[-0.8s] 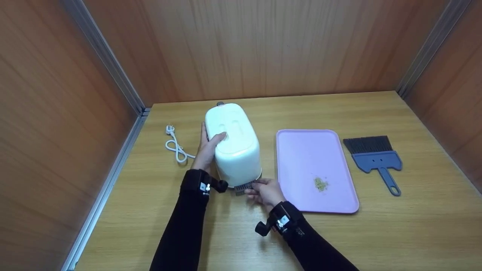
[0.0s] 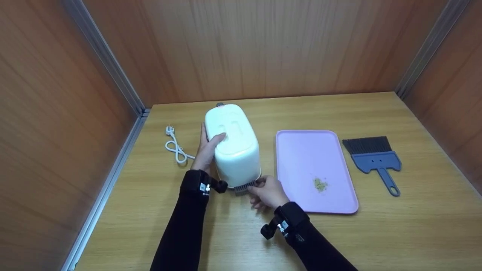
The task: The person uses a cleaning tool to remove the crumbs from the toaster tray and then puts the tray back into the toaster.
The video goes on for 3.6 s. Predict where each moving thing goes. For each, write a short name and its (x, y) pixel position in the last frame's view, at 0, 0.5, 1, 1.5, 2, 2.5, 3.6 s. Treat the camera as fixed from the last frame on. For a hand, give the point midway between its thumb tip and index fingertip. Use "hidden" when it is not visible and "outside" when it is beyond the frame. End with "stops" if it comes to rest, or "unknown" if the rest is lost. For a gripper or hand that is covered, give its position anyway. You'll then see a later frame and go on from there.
right hand: (249, 184) (254, 172) (251, 175) (250, 174) (248, 178) stops

